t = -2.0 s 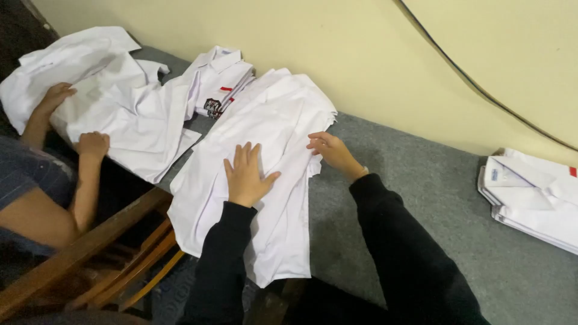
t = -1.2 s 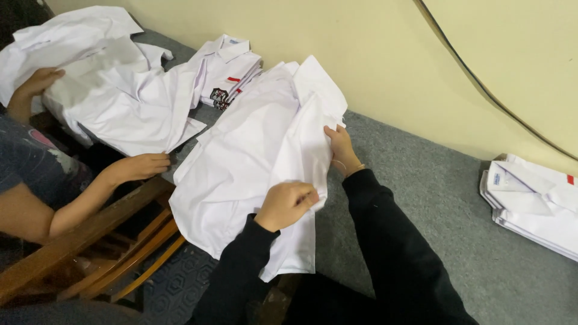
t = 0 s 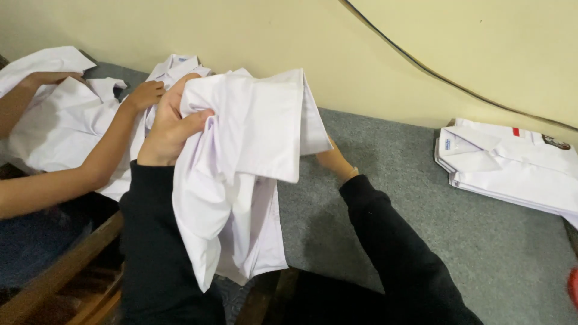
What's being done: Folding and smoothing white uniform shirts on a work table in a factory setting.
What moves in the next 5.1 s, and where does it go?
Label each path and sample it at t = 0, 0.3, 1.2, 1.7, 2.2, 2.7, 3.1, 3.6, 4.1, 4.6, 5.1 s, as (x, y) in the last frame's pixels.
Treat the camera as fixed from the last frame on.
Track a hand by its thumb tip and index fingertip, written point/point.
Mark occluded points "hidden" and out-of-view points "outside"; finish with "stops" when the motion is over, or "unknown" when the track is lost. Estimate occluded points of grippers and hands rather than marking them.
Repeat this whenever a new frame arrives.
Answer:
white short-sleeved uniform shirt with chest badge: (237, 158) (235, 169) (365, 185) (402, 170) (427, 160) (391, 195) (391, 195) (386, 206) (384, 212) (383, 216) (379, 220)
left hand: (216, 115)/(208, 91) (204, 126)/(197, 99) (253, 74)/(234, 84) unknown
right hand: (306, 142)/(314, 118) (301, 143)/(309, 119) (467, 82)/(469, 83) unknown

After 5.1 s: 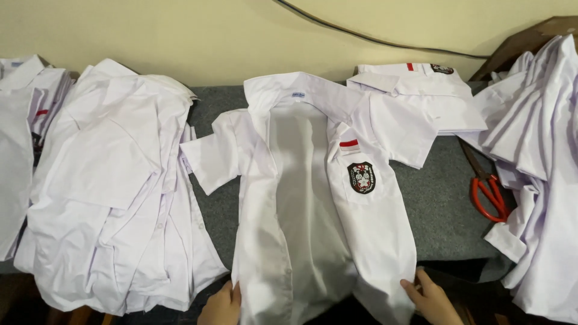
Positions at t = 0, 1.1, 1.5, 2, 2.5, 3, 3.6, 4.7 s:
left hand: (239, 280)/(237, 293) (242, 216)/(231, 207) (235, 171)/(224, 160) (239, 193)/(217, 182) (317, 251)/(305, 250) (312, 249)/(304, 249) (342, 199)/(326, 178) (348, 261)/(334, 236)
right hand: (404, 279)/(406, 282) (310, 289)/(304, 282) (322, 296)/(319, 289) (318, 306)/(319, 288) (327, 302)/(331, 280) (355, 265)/(359, 242) (384, 266)/(388, 254) (403, 283)/(409, 273)

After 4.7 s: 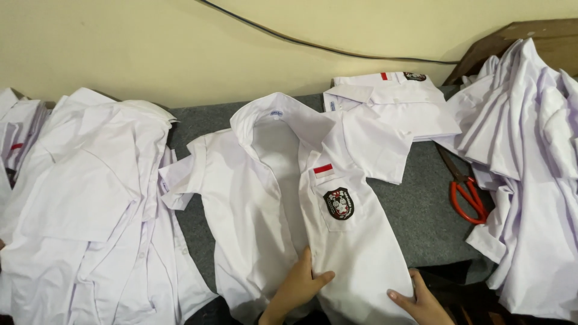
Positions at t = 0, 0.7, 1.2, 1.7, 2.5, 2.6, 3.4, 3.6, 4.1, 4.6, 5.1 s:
white short-sleeved uniform shirt with chest badge: (294, 212) (293, 206) (293, 206) (307, 200) (301, 201) (301, 201) (301, 200) stops
left hand: (333, 273)/(318, 248) (301, 251)/(291, 231) (306, 230)/(304, 219) (322, 240)/(320, 220) (322, 242)/(323, 224) (322, 241)/(322, 224) (332, 170)/(324, 151) (317, 156)/(315, 153) (296, 150)/(297, 147) (294, 147)/(299, 152) (299, 150)/(300, 148)
right hand: (391, 290)/(397, 278) (413, 257)/(413, 253) (389, 157)/(406, 153) (423, 103)/(434, 108) (350, 183)/(347, 169) (350, 183)/(348, 170) (348, 182)/(347, 164) (346, 183)/(345, 165) (348, 176)/(347, 158) (347, 169)/(347, 158) (393, 156)/(397, 147)

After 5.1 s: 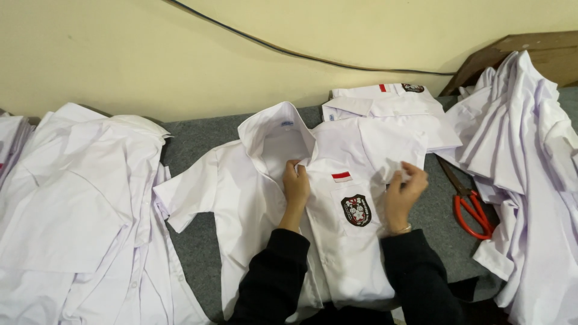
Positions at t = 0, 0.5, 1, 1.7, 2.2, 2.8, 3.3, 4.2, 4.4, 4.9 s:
white short-sleeved uniform shirt with chest badge: (303, 213) (303, 213) (308, 210) (315, 208) (316, 212) (323, 214) (333, 217) (329, 216) (329, 218) (330, 221)
left hand: (299, 165)/(300, 163) (306, 171)/(298, 155) (293, 162)/(293, 158) (295, 132)/(281, 139) (314, 163)/(290, 141) (320, 147)/(321, 151) (355, 155)/(362, 149) (319, 240)/(313, 208) (330, 295)/(326, 265) (272, 284)/(286, 272)
right hand: (397, 171)/(401, 163) (412, 155)/(428, 157) (438, 130)/(436, 133) (448, 128)/(447, 130) (374, 199)/(378, 196) (361, 289)/(367, 285) (465, 235)/(462, 232) (465, 230)/(470, 228) stops

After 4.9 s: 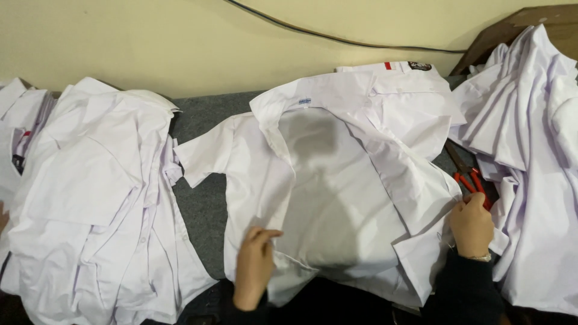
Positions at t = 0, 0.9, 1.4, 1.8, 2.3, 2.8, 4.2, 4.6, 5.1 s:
white short-sleeved uniform shirt with chest badge: (327, 190) (312, 200) (314, 186) (313, 187) (308, 195) stops
left hand: (268, 243)/(282, 233) (202, 255)/(189, 213) (294, 271)/(288, 263) (303, 268)/(295, 269) (260, 180)/(256, 169) (257, 130)/(254, 138) (240, 128)/(240, 133) (245, 131)/(237, 136) (239, 127)/(238, 135)
right hand: (466, 205)/(468, 204) (454, 206)/(457, 202) (353, 256)/(367, 255) (338, 253)/(348, 254) (354, 184)/(362, 165) (336, 161)/(336, 146) (384, 123)/(381, 123) (381, 124)/(394, 117) (383, 123)/(399, 119)

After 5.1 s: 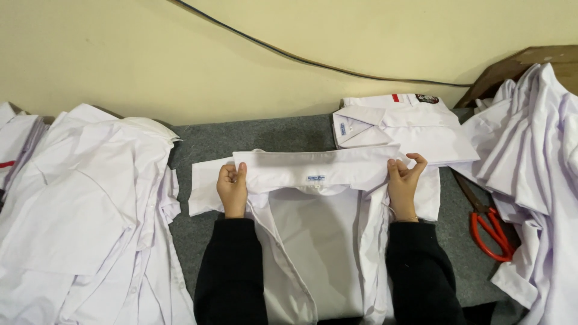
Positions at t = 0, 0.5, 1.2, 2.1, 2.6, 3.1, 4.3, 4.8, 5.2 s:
left hand: (242, 163)/(239, 171) (239, 163)/(236, 166) (241, 168)/(244, 158) (254, 182)/(241, 158) (253, 180)/(242, 162) (253, 178)/(248, 169) (250, 171)/(245, 174) (250, 171)/(236, 158) (308, 166)/(303, 142)
right hand: (394, 161)/(410, 157) (396, 161)/(399, 158) (397, 161)/(400, 147) (379, 179)/(388, 159) (385, 173)/(396, 155) (385, 171)/(391, 162) (388, 165)/(390, 166) stops

